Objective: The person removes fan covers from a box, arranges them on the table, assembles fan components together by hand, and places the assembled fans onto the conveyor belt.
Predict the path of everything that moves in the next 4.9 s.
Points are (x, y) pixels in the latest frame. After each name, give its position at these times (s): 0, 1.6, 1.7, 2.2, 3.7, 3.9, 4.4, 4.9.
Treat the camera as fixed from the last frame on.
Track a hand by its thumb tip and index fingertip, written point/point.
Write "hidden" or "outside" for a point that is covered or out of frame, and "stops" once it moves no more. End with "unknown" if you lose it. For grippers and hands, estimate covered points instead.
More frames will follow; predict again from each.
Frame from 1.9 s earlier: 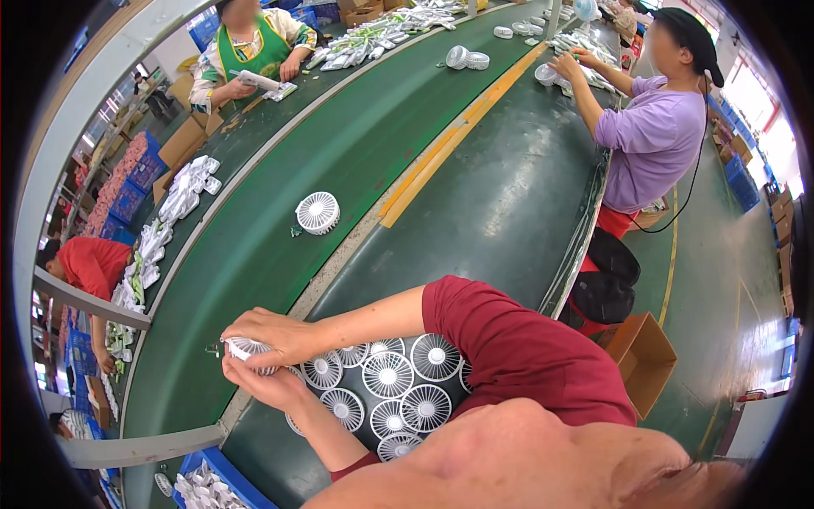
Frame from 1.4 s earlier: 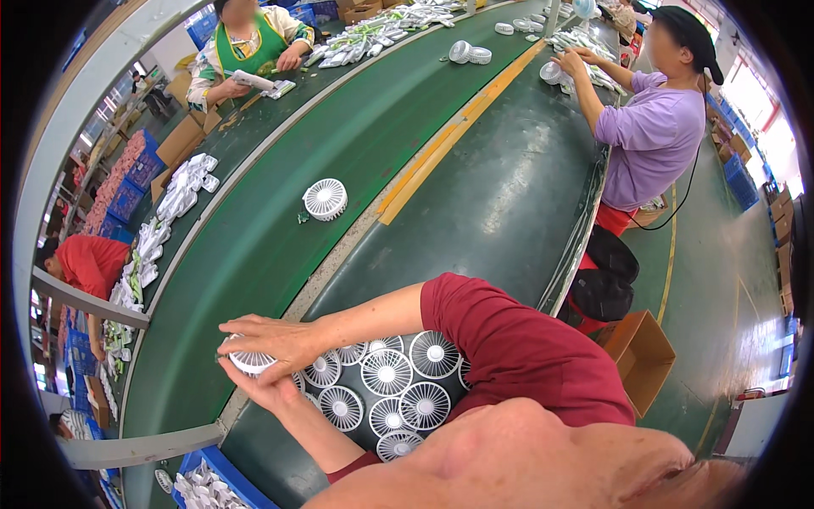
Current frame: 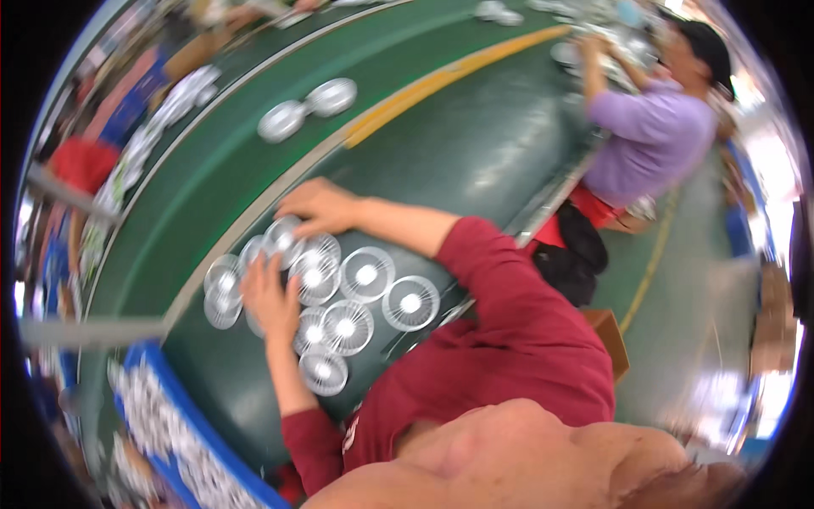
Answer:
round white fan cover: (285, 238) (307, 199) (306, 199) (306, 200) (388, 288) (375, 248) hidden hidden
round white fan cover: (366, 275) (366, 275) (366, 275) (366, 275) (362, 265) (353, 226) hidden hidden
round white fan cover: (346, 327) (346, 327) (346, 327) (346, 327) (346, 316) (338, 299) hidden hidden
round white fan cover: (313, 332) (313, 332) (313, 332) (313, 332) (316, 311) (308, 293) hidden hidden
left hand: (292, 279)/(271, 255) (286, 290)/(278, 276) (286, 290)/(278, 276) (290, 296)/(280, 279) (372, 343)/(358, 309) (354, 322)/(346, 294) outside outside
right hand: (297, 241)/(281, 217) (309, 227)/(306, 201) (309, 226)/(300, 198) (308, 227)/(294, 195) (396, 312)/(369, 285) (379, 273)/(358, 243) (368, 239)/(353, 210) (364, 231)/(352, 202)

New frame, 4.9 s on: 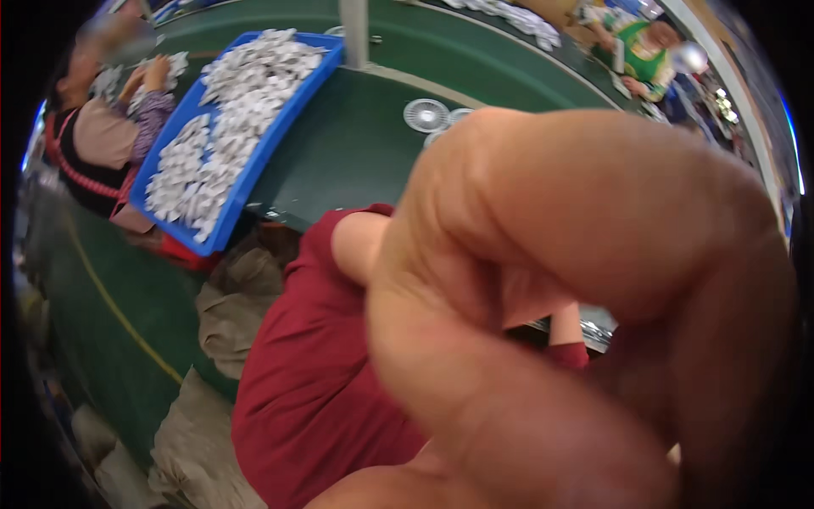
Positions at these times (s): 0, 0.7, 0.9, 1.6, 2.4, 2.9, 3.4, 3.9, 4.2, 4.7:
white fan head: hidden (406, 24) (406, 24) (406, 24) (380, 43) (393, 67) (551, 107) (563, 111) (555, 111) (643, 116)
round white fan cover: hidden hidden (546, 209) (543, 220) (533, 171) (530, 166) (570, 111) (562, 114) (554, 113) (644, 115)
left hand: (448, 342)/(504, 307) (664, 294)/(703, 296) (619, 208)/(669, 217) (694, 194)/(726, 214) (393, 63)/(401, 55) (385, 61)/(382, 56) (465, 84)/(481, 93) (469, 106)/(473, 97) (487, 120)/(482, 105) (439, 137)/(438, 115)
right hand: (530, 217)/(549, 196) (526, 224)/(545, 202) (525, 226)/(544, 203) (524, 229)/(543, 205) (516, 181)/(532, 159) (508, 185)/(523, 158) (479, 134)/(504, 95) (495, 114)/(498, 93) (486, 110)/(486, 93) (524, 135)/(538, 119)

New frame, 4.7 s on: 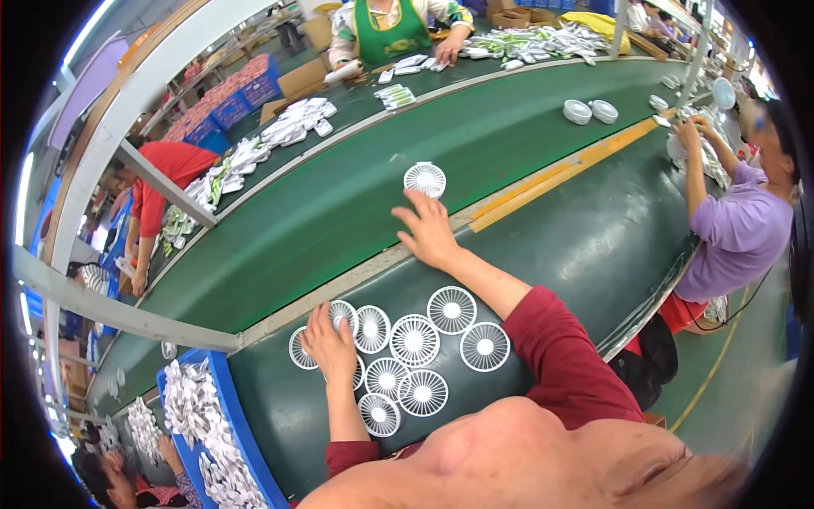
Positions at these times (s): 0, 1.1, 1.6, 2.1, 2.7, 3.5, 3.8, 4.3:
round white fan cover: (340, 319) (374, 250) (389, 258) (387, 257) (391, 253) (393, 251) (383, 255) (385, 254)
round white fan cover: (305, 347) (316, 331) (308, 332) (364, 334) (387, 337) (389, 336) (378, 340) (380, 339)
left hand: (341, 322)/(322, 305) (331, 314)/(312, 297) (321, 325)/(300, 310) (344, 314)/(346, 302) (392, 323)/(389, 308) (395, 322)/(391, 307) (384, 324)/(382, 309) (383, 321)/(382, 309)
right hand: (400, 237)/(395, 211) (385, 263)/(373, 248) (384, 281)/(380, 246) (382, 277)/(376, 245) (386, 273)/(381, 241) (389, 271)/(384, 238) (379, 278)/(374, 244) (377, 277)/(374, 244)

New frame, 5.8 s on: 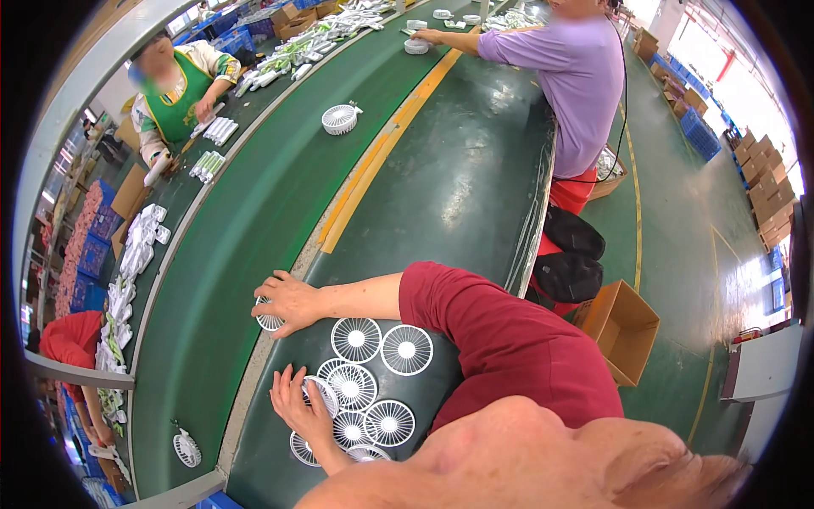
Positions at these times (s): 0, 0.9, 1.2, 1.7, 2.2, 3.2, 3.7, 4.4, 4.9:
white fan head: (187, 449) (187, 449) (186, 441) (207, 404) (245, 389) (266, 216) (315, 126) stops
round white fan cover: (271, 313) (277, 306) (280, 301) (279, 301) (250, 387) (266, 214) (315, 123) stops
round white fan cover: (317, 398) (317, 398) (317, 398) (317, 398) hidden hidden hidden hidden (282, 398)
round white fan cover: (318, 397) (299, 393) (299, 393) (299, 393) hidden hidden (313, 397) (281, 396) (261, 408)
round white fan cover: (351, 387) (351, 387) (351, 387) (351, 387) (351, 387) (351, 387) (351, 387) (351, 387) (293, 400)
left hand: (309, 383)/(300, 373) (268, 391)/(253, 375) (183, 407)/(167, 398) (199, 400)/(197, 405) (222, 394)/(227, 365) (310, 352)/(295, 337) (338, 391)/(287, 364) (291, 390)/(263, 384) (253, 407)/(248, 404)
right hand: (276, 338)/(254, 316) (283, 330)/(256, 314) (286, 327)/(257, 312) (287, 325)/(256, 311) (277, 408)/(227, 389) (260, 272)/(247, 239) (286, 364)/(272, 360) (314, 398)/(263, 386) (288, 407)/(268, 401)

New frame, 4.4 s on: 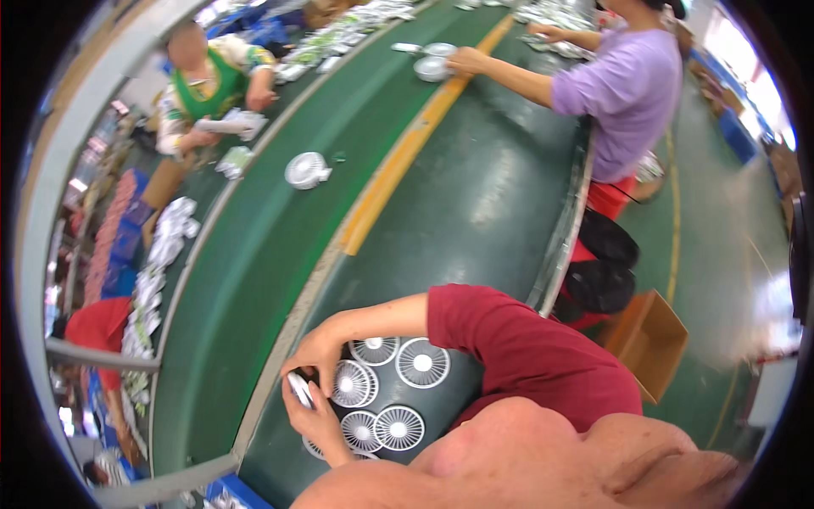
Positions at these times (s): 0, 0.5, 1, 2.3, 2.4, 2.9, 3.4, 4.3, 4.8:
white fan head: hidden hidden hidden (201, 450) (201, 450) (201, 450) (201, 450) (221, 388) (265, 377)
round white fan cover: hidden (297, 395) (277, 385) (292, 316) (296, 315) (301, 312) (321, 311) (331, 299) (290, 320)
round white fan cover: (300, 391) (280, 401) (272, 421) (342, 389) (342, 389) (300, 411) (305, 415) stops
round white fan cover: (348, 383) (307, 399) (282, 385) (295, 319) (298, 318) (295, 329) (309, 338) (315, 346) (319, 351)
left hand: (309, 386)/(283, 379) (271, 401)/(267, 397) (276, 423)/(265, 420) (392, 373)/(369, 348) (390, 375)/(367, 350) (348, 388)/(319, 369) (232, 415)/(213, 405) (213, 403)/(215, 400) (241, 408)/(239, 379)
right hand: (331, 396)/(284, 380) (304, 403)/(287, 396) (275, 385)/(265, 381) (284, 324)/(272, 306) (284, 324)/(273, 307) (288, 328)/(274, 311) (307, 337)/(287, 325) (339, 345)/(295, 330) (293, 377)/(242, 348)

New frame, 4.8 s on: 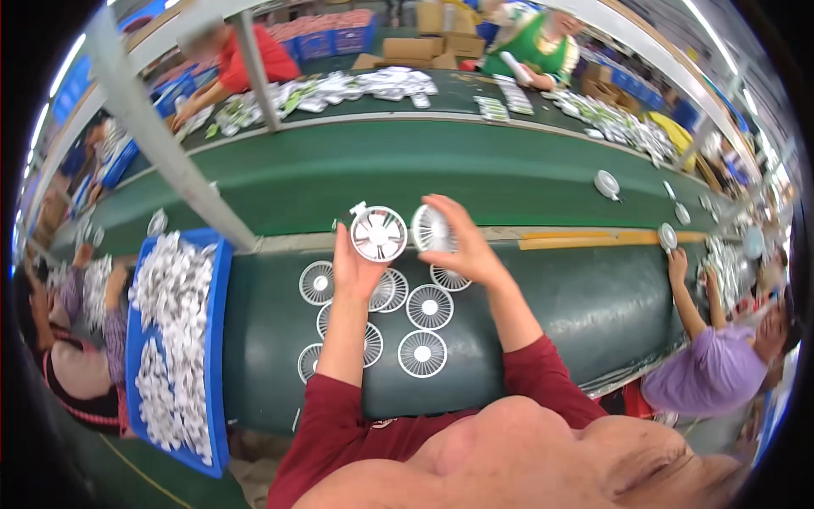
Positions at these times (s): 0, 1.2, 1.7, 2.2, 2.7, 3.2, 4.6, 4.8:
white fan head: (378, 234) (508, 203) (515, 198) stops
white fan head: (189, 209) (189, 209) (237, 187) (261, 199) (391, 227) (478, 262) (544, 194) (544, 194)
round white fan cover: (432, 230) (511, 201) (515, 195) stops
round white fan cover: (452, 270) (452, 270) (457, 271) (464, 273) (449, 236) (434, 256) (540, 191) (540, 191)
round white fan cover: (429, 307) (429, 307) (429, 307) (429, 307) (429, 307) (429, 307) (424, 301) (446, 276)
left hand: (338, 225)/(367, 210) (341, 211)/(327, 188) (241, 184)/(236, 184) (249, 190)/(242, 187) (331, 206)/(335, 207) (365, 235)/(379, 224) (401, 317)/(395, 292) (404, 329)/(407, 305)
right hand: (422, 260)/(425, 202) (489, 224)/(502, 197) (442, 301)/(444, 274) (445, 306)/(441, 272) (397, 268)/(411, 213) (380, 274)/(391, 224) (415, 325)/(416, 289) (430, 297)/(439, 271)

